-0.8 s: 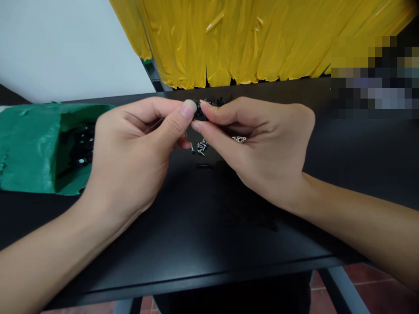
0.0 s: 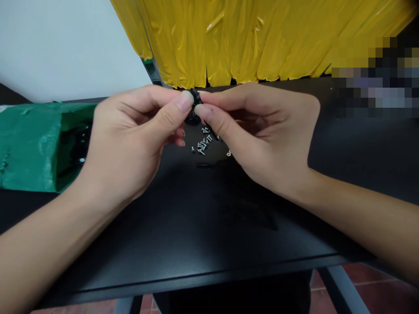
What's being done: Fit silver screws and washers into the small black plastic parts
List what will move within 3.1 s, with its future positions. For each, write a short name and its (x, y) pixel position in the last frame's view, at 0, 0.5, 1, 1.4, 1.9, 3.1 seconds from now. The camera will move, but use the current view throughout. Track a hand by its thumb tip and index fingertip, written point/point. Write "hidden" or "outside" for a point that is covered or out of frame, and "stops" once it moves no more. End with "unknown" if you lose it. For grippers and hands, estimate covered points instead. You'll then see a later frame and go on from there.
small black plastic part with lever: (194, 106) (198, 110) (197, 112) (197, 108) (199, 116) (198, 117)
left hand: (193, 105)/(195, 114) (189, 109)/(195, 118) (192, 119)/(197, 97) (190, 106)/(191, 115) (194, 119)/(196, 120) (196, 121)/(196, 119)
right hand: (198, 116)/(199, 115) (204, 114)/(198, 100) (202, 119)/(195, 113) (200, 119)/(194, 103) (200, 128)/(196, 130) (194, 130)/(197, 134)

